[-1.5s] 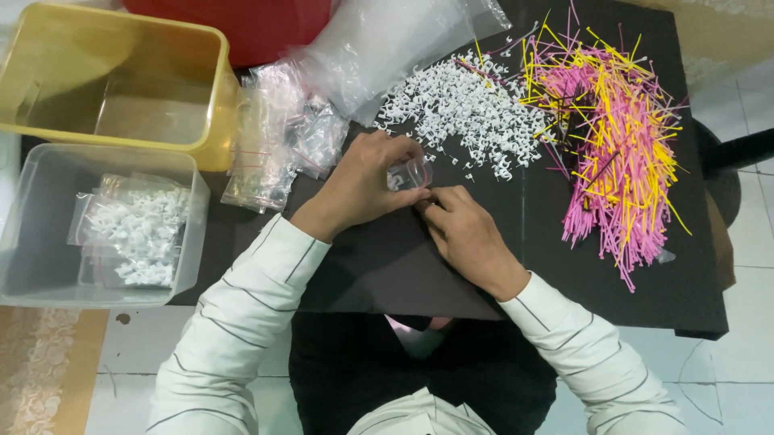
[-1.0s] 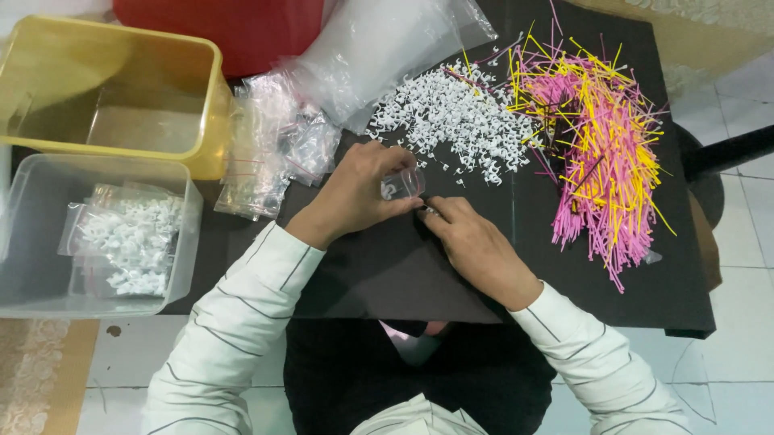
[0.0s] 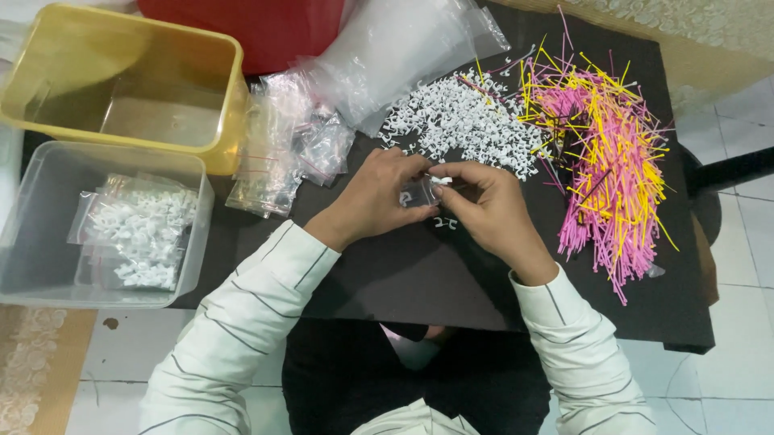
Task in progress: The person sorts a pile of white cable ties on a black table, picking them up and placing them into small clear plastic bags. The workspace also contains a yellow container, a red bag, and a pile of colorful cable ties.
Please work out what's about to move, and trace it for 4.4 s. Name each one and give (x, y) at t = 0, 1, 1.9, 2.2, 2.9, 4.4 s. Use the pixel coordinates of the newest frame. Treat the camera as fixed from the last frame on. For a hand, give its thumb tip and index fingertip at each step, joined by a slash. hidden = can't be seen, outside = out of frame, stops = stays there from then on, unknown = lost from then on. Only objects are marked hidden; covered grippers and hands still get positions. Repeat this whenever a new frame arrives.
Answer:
left hand: (434, 211)/(431, 175) (436, 204)/(432, 172) (436, 208)/(433, 174) (441, 211)/(436, 176) (436, 207)/(432, 168) (405, 179)/(407, 160)
right hand: (437, 189)/(434, 171) (462, 231)/(443, 201) (464, 223)/(456, 215) (452, 198)/(443, 192) (446, 179)/(434, 169) (411, 203)/(424, 192)

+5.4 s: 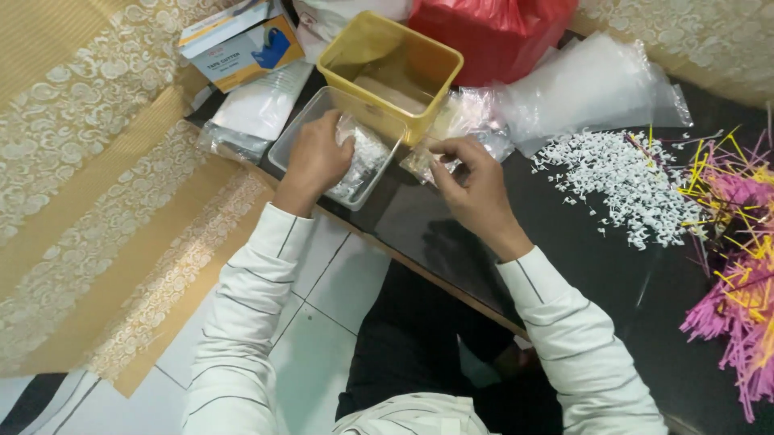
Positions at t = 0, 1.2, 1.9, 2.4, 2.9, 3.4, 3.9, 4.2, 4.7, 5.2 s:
small batch of white plastic clips: hidden (655, 161) (657, 168) (655, 175) (650, 191) (663, 197) stops
left hand: (351, 139)/(340, 116) (563, 190)/(589, 175) (589, 193)/(598, 188) (585, 198)/(594, 192) (592, 209)/(592, 205) (583, 182)/(581, 185) (578, 199)/(597, 188) (576, 196)/(596, 191) (575, 202)/(598, 198) (578, 213)/(602, 209)
right hand: (431, 162)/(430, 147) (619, 207)/(617, 198) (602, 205)/(603, 199) (599, 209)/(607, 208) (625, 190)/(627, 185) (617, 218)/(614, 209) (621, 204)/(615, 196) (624, 207)/(612, 196) (671, 216)/(663, 203) (661, 233)/(659, 223)

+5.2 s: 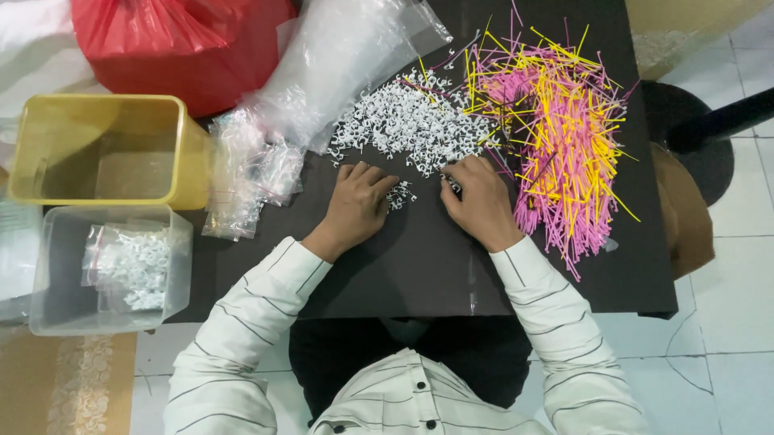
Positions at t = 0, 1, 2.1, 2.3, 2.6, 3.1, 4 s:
left hand: (380, 196)/(395, 182) (380, 200)/(396, 188) (382, 198)/(397, 188) (379, 197)/(395, 185) (373, 192)/(387, 171) (376, 193)/(392, 178) (372, 182)/(388, 168)
right hand: (446, 182)/(442, 173) (447, 194)/(442, 187) (433, 175)/(429, 166) (423, 174)/(421, 165) (430, 177)/(422, 169) (438, 185)/(434, 178) (437, 183)/(436, 175)

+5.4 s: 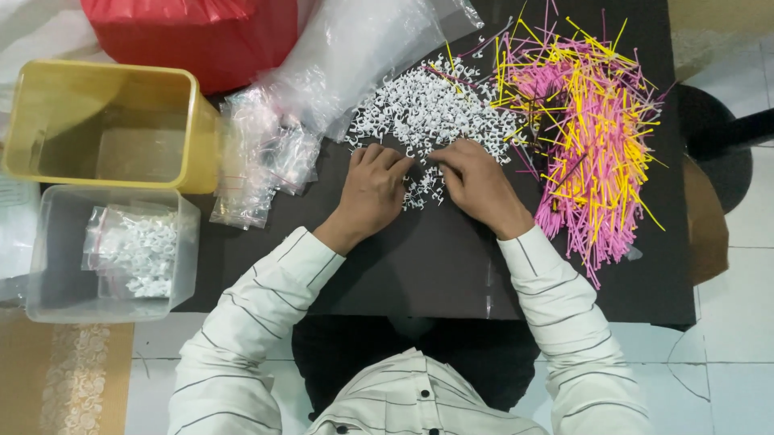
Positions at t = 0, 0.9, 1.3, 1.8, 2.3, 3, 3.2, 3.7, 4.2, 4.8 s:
left hand: (395, 179)/(411, 165) (396, 185)/(413, 171) (393, 178)/(413, 158) (384, 175)/(401, 151) (382, 174)/(400, 155) (391, 181)/(410, 165) (394, 185)/(417, 168) (388, 181)/(404, 163) (378, 172)/(393, 149) (376, 169)/(394, 146)
right hand: (442, 165)/(429, 157) (448, 175)/(445, 171) (442, 160)/(424, 148) (445, 165)/(423, 149) (448, 163)/(421, 146) (448, 164)/(431, 157) (441, 158)/(429, 153) (435, 174)/(422, 167) (439, 153)/(418, 138) (430, 156)/(407, 144)

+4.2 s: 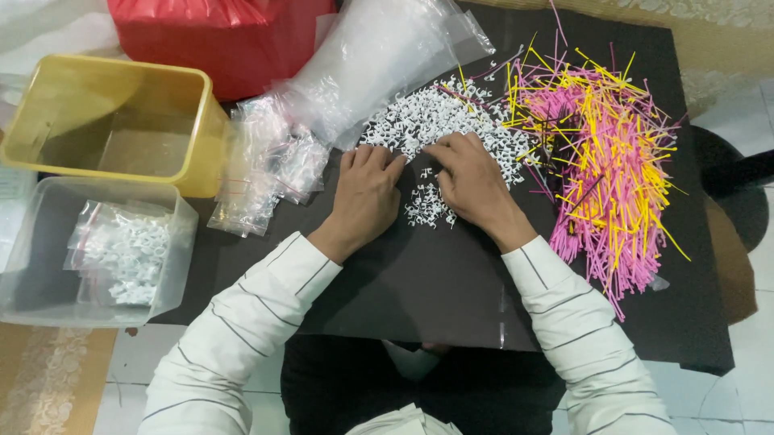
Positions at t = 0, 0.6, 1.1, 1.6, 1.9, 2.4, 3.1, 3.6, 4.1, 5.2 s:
left hand: (384, 186)/(400, 163) (382, 184)/(402, 161) (389, 182)/(410, 164) (388, 187)/(403, 176) (393, 189)/(404, 181) (398, 202)/(418, 184) (422, 235)/(418, 188) (422, 236)/(420, 189) (418, 241)/(419, 193) (420, 220)/(427, 196)
right hand: (448, 169)/(426, 154) (438, 171)/(415, 159) (442, 172)/(424, 163) (441, 177)/(423, 173) (434, 181)/(414, 170) (464, 233)/(451, 185) (441, 224)/(435, 181) (456, 206)/(440, 180) (461, 201)/(439, 180) (441, 205)/(438, 199)

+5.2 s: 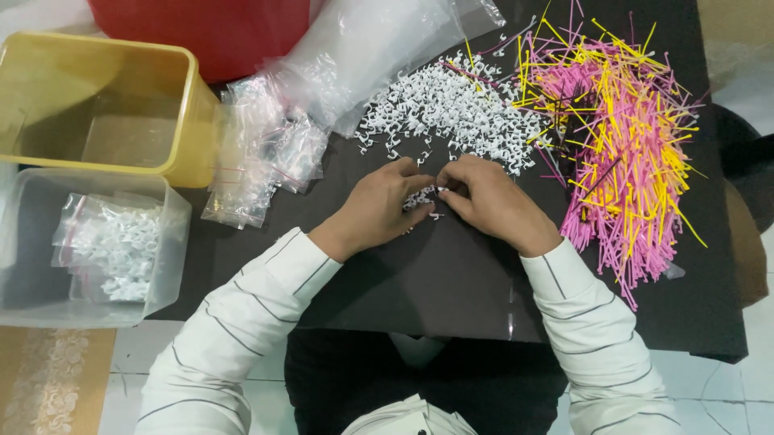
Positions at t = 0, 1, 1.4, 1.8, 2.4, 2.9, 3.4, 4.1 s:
left hand: (424, 210)/(430, 184) (404, 224)/(411, 185) (410, 204)/(421, 167) (388, 203)/(413, 154) (406, 230)/(411, 187) (409, 231)/(415, 187) (410, 230)/(416, 177) (411, 228)/(413, 193)
right hand: (446, 193)/(442, 186) (455, 196)/(435, 178) (486, 172)/(462, 164) (468, 194)/(451, 175) (499, 167)/(496, 157) (450, 179)/(443, 171) (438, 173)/(421, 157) (426, 221)/(415, 187)

